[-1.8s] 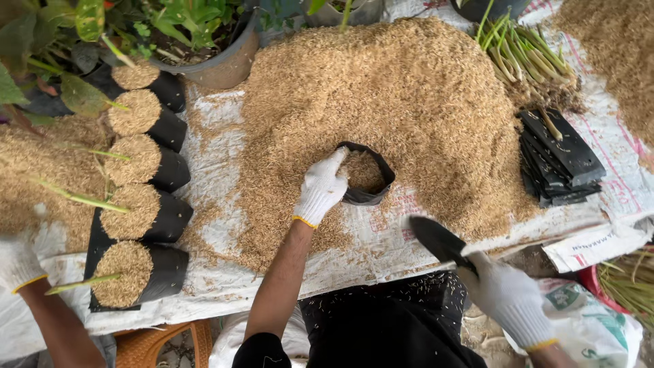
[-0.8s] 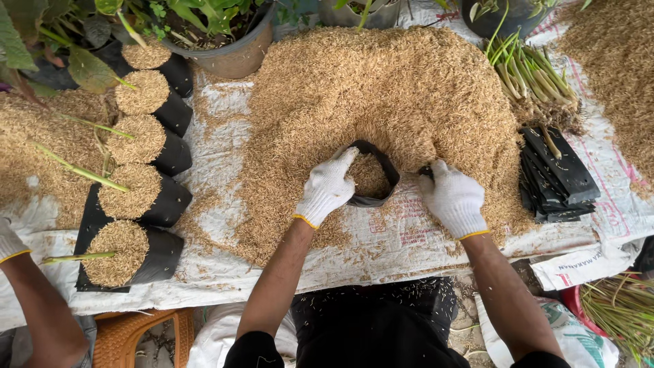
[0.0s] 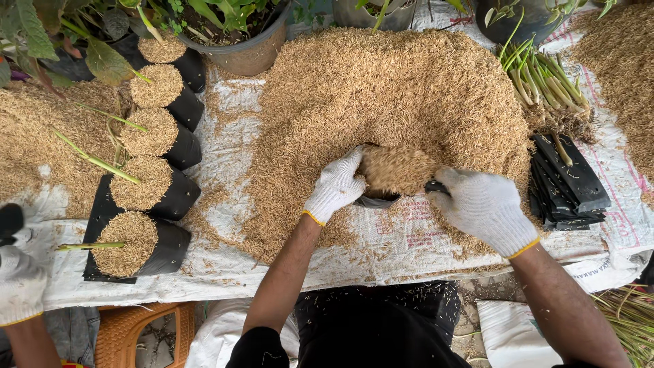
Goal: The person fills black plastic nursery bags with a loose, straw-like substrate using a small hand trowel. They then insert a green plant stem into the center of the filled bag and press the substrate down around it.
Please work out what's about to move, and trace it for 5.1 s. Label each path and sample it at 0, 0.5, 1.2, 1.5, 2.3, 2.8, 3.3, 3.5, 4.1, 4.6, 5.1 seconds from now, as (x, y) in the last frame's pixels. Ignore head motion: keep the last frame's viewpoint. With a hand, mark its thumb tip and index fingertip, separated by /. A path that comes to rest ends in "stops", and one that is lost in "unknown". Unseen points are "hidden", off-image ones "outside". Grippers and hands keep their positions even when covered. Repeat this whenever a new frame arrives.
black hand trowel: (421, 181) (483, 210) (567, 250) (554, 280) (532, 229) (524, 215) (516, 210) (503, 214) (480, 212) (468, 212) (455, 209)
right hand: (433, 193)/(440, 183) (425, 179)/(431, 174) (567, 287)/(585, 279) (553, 309)/(570, 315) (519, 253)/(530, 254) (510, 226)/(517, 231) (501, 226)/(510, 223) (494, 223)/(508, 215) (476, 218)/(483, 214) (466, 220)/(473, 213) (451, 215)/(457, 209)

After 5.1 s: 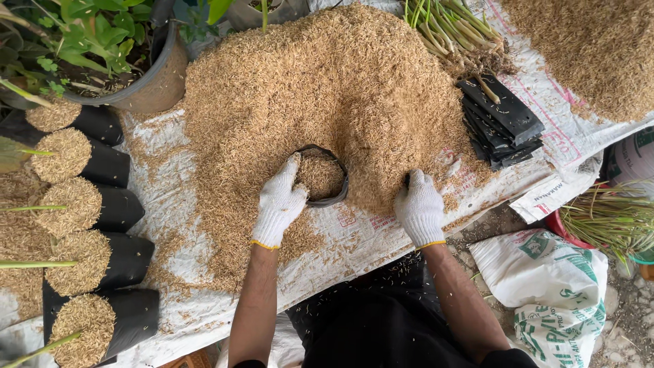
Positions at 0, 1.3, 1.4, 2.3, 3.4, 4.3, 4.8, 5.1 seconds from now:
black hand trowel: (407, 180) (387, 165) (383, 166) (359, 181) hidden (379, 251) (383, 193) (394, 189)
right hand: (405, 188)/(409, 179) (389, 179)/(392, 166) (385, 179)/(388, 166) (370, 190)/(370, 180) (355, 157)/(353, 158) (414, 269)/(418, 275) (378, 199)/(382, 194) (395, 200)/(397, 190)

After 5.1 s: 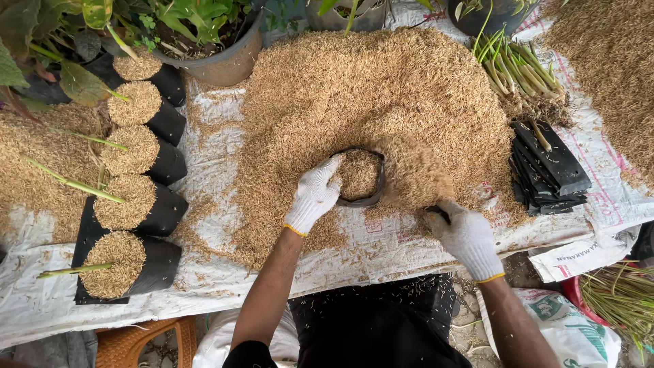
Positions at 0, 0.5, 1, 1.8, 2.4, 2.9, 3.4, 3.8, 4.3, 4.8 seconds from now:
black hand trowel: (431, 206) (440, 187) (409, 181) (398, 157) (399, 122) (415, 100) (407, 173) (381, 131) (375, 136) (366, 140)
left hand: (341, 176)/(343, 152) (342, 177)/(346, 156) (340, 178)/(344, 151) (333, 184)/(341, 152) (361, 174)/(337, 139) (352, 146)/(334, 145) (355, 159)/(356, 144) (360, 149)/(361, 142) (352, 153)/(354, 148) (352, 149)/(354, 144)
right hand: (430, 216)/(434, 208) (442, 199)/(444, 186) (420, 187)/(419, 178) (429, 155)/(432, 152) (444, 121)/(455, 115) (390, 126)/(384, 121) (370, 172)/(364, 166) (347, 144)/(344, 141) (348, 141)/(345, 140) (345, 138)/(344, 138)

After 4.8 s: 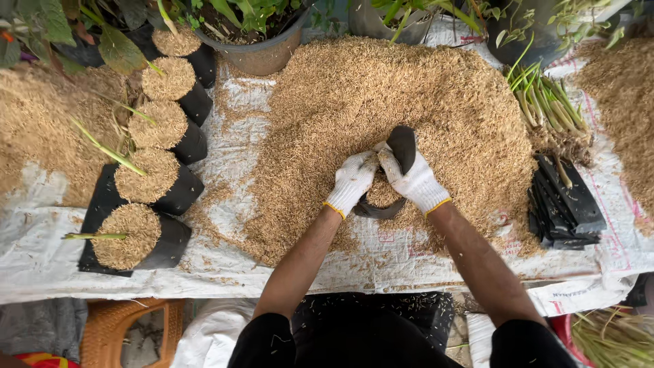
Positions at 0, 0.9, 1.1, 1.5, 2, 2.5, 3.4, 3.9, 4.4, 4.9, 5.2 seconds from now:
black hand trowel: (402, 148) (415, 157) (401, 165) (401, 144) (420, 161) (399, 157) (403, 168) (427, 147) (407, 162) (377, 151) (435, 156)
left hand: (381, 155)/(383, 151) (387, 163)/(387, 158) (383, 163)/(384, 157) (366, 160)/(369, 155) (386, 164)/(386, 157) (371, 160)/(373, 153) (383, 163)/(385, 154) (372, 169)/(377, 162) (379, 167)/(379, 163) (361, 169)/(362, 160) (381, 172)/(388, 161)
right hand: (381, 143)/(379, 143) (395, 159)/(397, 150) (382, 160)/(385, 153) (369, 148)/(372, 146) (393, 152)/(390, 152) (372, 160)/(368, 159) (375, 159)/(374, 160) (385, 151)/(385, 146) (378, 159)/(377, 154) (375, 166)/(374, 152) (389, 155)/(385, 147)

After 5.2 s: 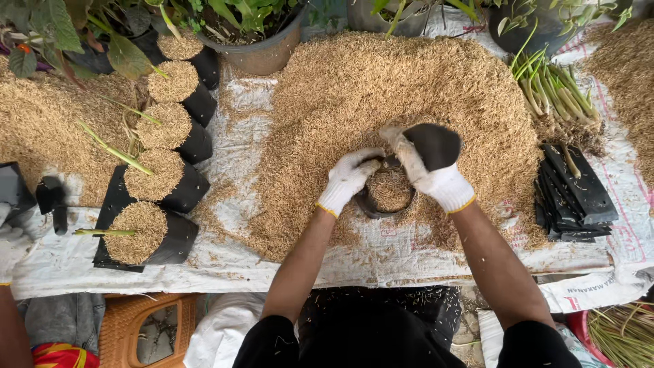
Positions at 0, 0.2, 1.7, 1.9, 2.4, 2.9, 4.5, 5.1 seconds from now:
black hand trowel: (430, 146) (417, 156) (396, 156) (393, 150) (421, 150) (389, 161) (430, 141) (395, 151)
left hand: (380, 165)/(387, 154) (381, 157)/(386, 150) (376, 151)/(382, 146) (363, 157)/(369, 156) (385, 161)/(390, 154) (368, 153)/(371, 147) (380, 159)/(383, 148) (370, 150)/(372, 147)
right hand: (383, 147)/(381, 140) (385, 152)/(383, 141) (375, 152)/(373, 146) (366, 151)/(362, 152) (389, 148)/(384, 148) (367, 159)/(365, 155) (387, 140)/(384, 142) (370, 151)/(369, 145)

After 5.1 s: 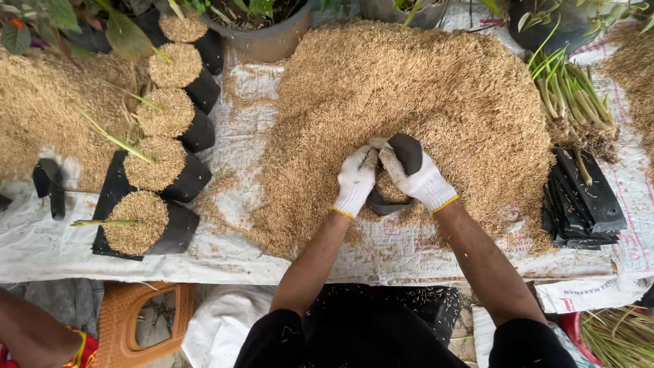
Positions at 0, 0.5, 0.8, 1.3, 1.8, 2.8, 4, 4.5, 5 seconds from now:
black hand trowel: (405, 153) (436, 145) (428, 153) (400, 139) (432, 148) (434, 146) (428, 142) (399, 147) (441, 136)
left hand: (377, 150)/(379, 147) (387, 157)/(387, 149) (385, 152)/(392, 148) (359, 156)/(367, 153) (392, 155)/(397, 149) (388, 156)/(392, 147) (388, 156)/(392, 149) (375, 148)/(376, 146) (386, 158)/(385, 145)
right hand: (379, 153)/(378, 146) (389, 144)/(388, 147) (396, 144)/(393, 144) (375, 144)/(372, 154) (399, 141)/(396, 140) (397, 145)/(396, 140) (399, 137)/(399, 135) (377, 144)/(375, 145) (405, 133)/(400, 135)

